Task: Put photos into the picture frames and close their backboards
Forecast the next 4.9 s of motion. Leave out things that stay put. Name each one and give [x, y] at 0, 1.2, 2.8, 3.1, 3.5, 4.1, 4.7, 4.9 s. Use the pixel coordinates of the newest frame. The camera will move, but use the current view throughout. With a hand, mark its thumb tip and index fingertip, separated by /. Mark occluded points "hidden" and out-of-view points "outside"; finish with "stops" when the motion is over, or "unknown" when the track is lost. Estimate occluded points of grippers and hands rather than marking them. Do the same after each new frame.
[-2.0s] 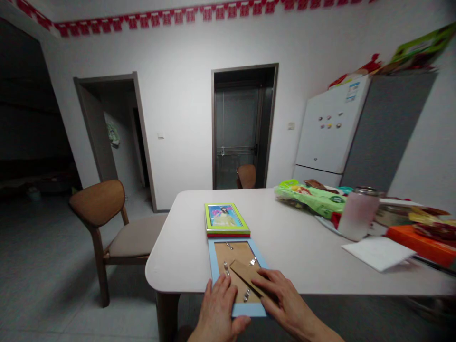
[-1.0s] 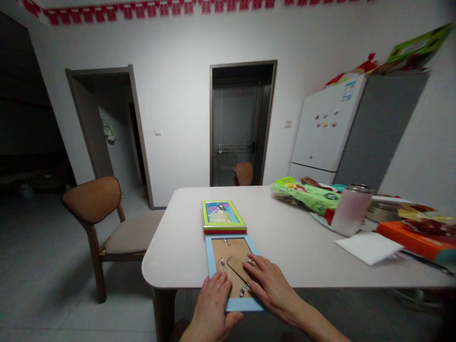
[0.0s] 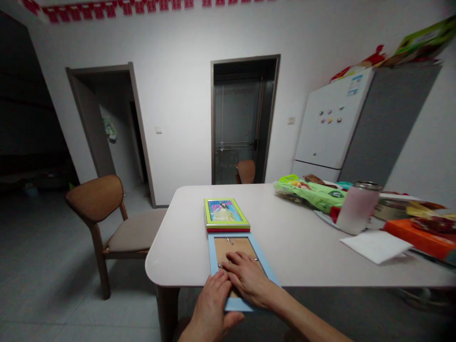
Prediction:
light blue picture frame: [240, 269] [238, 269] [275, 241] [305, 246] [302, 247] stops
lime green picture frame: [225, 212] [225, 212] [225, 212] [225, 212] [225, 212] [224, 219] [240, 251] [242, 256]
photo of woman in gown with cream paper back: [225, 211] [225, 211] [225, 211] [225, 211] [225, 211] [225, 218] [244, 249] hidden
left hand: [244, 319]/[235, 279] [243, 322]/[234, 286] [264, 253]/[246, 232] [289, 276]/[286, 255] [280, 270]/[273, 249] [222, 233]/[222, 232] [235, 252]/[233, 239] [250, 289]/[252, 257]
right hand: [229, 272]/[222, 269] [230, 244]/[229, 246] [298, 247]/[295, 236] [330, 246]/[316, 240] [321, 239]/[313, 231] [229, 240]/[226, 234] [255, 232]/[251, 222] [265, 235]/[253, 227]

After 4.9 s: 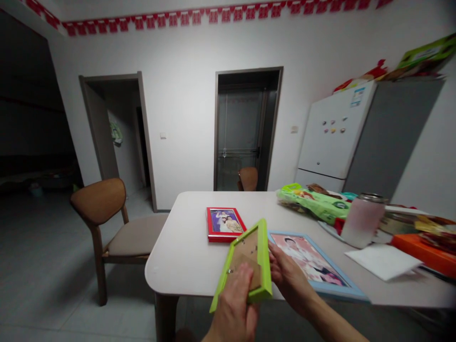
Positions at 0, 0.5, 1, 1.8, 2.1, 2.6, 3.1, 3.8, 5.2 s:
lime green picture frame: [244, 266] [240, 283] [240, 281] [239, 283] [235, 282] [237, 282] [236, 281] [237, 281] [246, 282]
brown backboard with stand: [244, 263] [239, 280] [238, 280] [237, 281] [233, 280] [235, 281] [235, 280] [236, 279] [190, 276]
left hand: [251, 301]/[253, 267] [262, 324]/[269, 303] [240, 314]/[233, 280] [220, 299]/[214, 271] [220, 300]/[214, 271] [220, 299]/[213, 270] [220, 298]/[213, 270] [221, 295]/[213, 268] [171, 272]/[170, 256]
right hand: [267, 245]/[255, 237] [261, 276]/[254, 268] [260, 276]/[254, 261] [231, 252]/[229, 255] [228, 252]/[228, 253] [226, 263]/[223, 252] [223, 270]/[220, 268] [246, 290]/[236, 274] [266, 271]/[263, 253]

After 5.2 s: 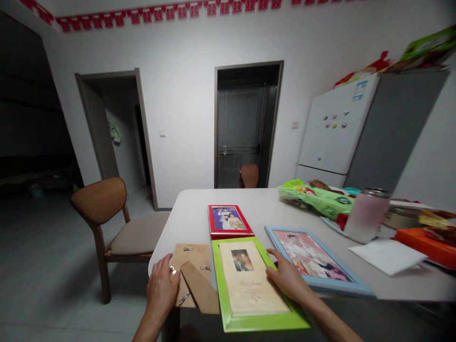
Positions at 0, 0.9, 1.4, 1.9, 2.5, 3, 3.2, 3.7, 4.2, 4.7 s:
photo of woman in gown with cream paper back: [250, 276] [211, 266] [217, 276] [218, 276] [217, 250] [252, 269] [259, 273] [249, 275] stops
left hand: [175, 271]/[173, 255] [205, 274]/[197, 249] [195, 292]/[191, 267] [207, 303]/[204, 276] [210, 281]/[216, 258] [230, 277]/[224, 258] [234, 303]/[227, 275] [245, 329]/[236, 287] [269, 333]/[249, 289] [181, 312]/[183, 277]
right hand: [271, 268]/[267, 250] [270, 264]/[268, 249] [269, 269]/[266, 258] [244, 268]/[241, 258] [227, 248]/[222, 244] [261, 252]/[252, 247] [266, 256]/[254, 251] [255, 256]/[254, 255] [254, 262]/[250, 259] [209, 290]/[208, 280]

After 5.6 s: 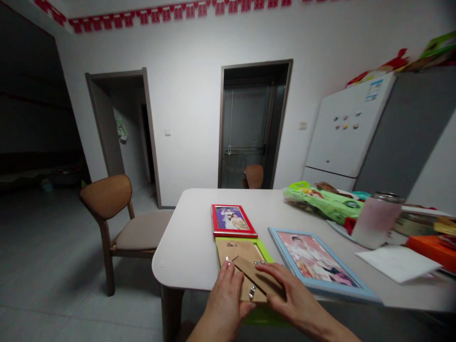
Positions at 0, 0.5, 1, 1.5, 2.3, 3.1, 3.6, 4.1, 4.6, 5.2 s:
lime green picture frame: [252, 277] [252, 277] [250, 276] [250, 276] [252, 275] [246, 276] [247, 278] [247, 277] [249, 278] [274, 249]
left hand: [248, 308]/[244, 272] [257, 308]/[253, 282] [259, 323]/[248, 282] [255, 329]/[244, 280] [252, 326]/[242, 280] [254, 330]/[242, 299] [251, 334]/[237, 305] [248, 332]/[237, 309] outside/[252, 299] [285, 279]/[279, 273]
right hand: [274, 295]/[255, 268] [278, 299]/[261, 278] [273, 281]/[265, 271] [269, 271]/[265, 269] [266, 314]/[253, 301] [232, 283]/[226, 286] [237, 286]/[230, 291] [234, 246]/[235, 248] [243, 235]/[244, 244] [267, 272]/[249, 271]

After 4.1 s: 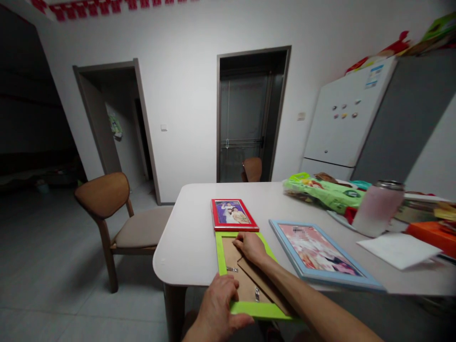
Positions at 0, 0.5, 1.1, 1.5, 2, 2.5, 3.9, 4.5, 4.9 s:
lime green picture frame: [249, 272] [252, 272] [277, 243] [318, 234] [318, 244] [318, 248] stops
photo of woman in gown with cream paper back: hidden hidden hidden [319, 233] [319, 243] stops
red picture frame: [233, 214] [233, 214] [233, 214] [233, 214] [233, 214] [233, 214] [248, 273] stops
left hand: [253, 327]/[241, 305] [265, 339]/[256, 293] [292, 275]/[285, 268] [304, 253]/[290, 229] [299, 261]/[288, 244] [233, 234]/[230, 234] [275, 316]/[283, 301] [256, 324]/[245, 284] [255, 326]/[247, 287]
right hand: [235, 240]/[236, 242] [244, 229]/[245, 237] [270, 266]/[251, 265] [339, 236]/[330, 229] [338, 237]/[334, 230] [240, 233]/[235, 223] [271, 267]/[262, 258] [267, 265]/[259, 257] [261, 256]/[257, 257]

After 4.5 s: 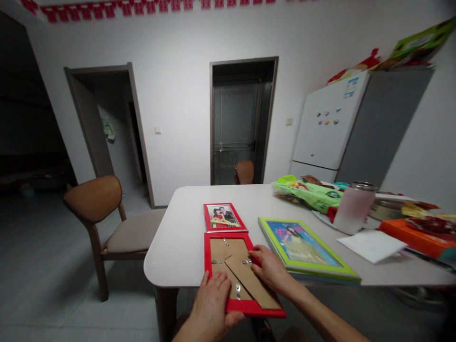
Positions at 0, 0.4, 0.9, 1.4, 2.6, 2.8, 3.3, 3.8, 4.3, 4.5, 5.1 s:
brown backboard with stand: [237, 270] [236, 268] [237, 269] [234, 269] [231, 269] [232, 269] [231, 267] [223, 261] [178, 265] stops
purple wedding photo with cream paper back: hidden hidden hidden hidden hidden hidden hidden hidden [235, 268] [235, 268] [238, 259]
left hand: [242, 321]/[234, 283] [241, 322]/[235, 285] [241, 322]/[233, 279] [242, 321]/[233, 277] [239, 324]/[230, 279] [240, 324]/[231, 279] [241, 324]/[233, 290] [211, 269]/[207, 254] [165, 265]/[166, 255] [166, 268]/[165, 254] [248, 299]/[239, 265]
right hand: [254, 264]/[248, 257] [249, 256]/[246, 257] [250, 257]/[246, 256] [243, 293]/[234, 291] [221, 250]/[220, 249] [224, 246]/[222, 244] [239, 276]/[234, 262] [230, 263]/[224, 249] [241, 261]/[239, 254] [247, 263]/[245, 253] [259, 253]/[258, 236]

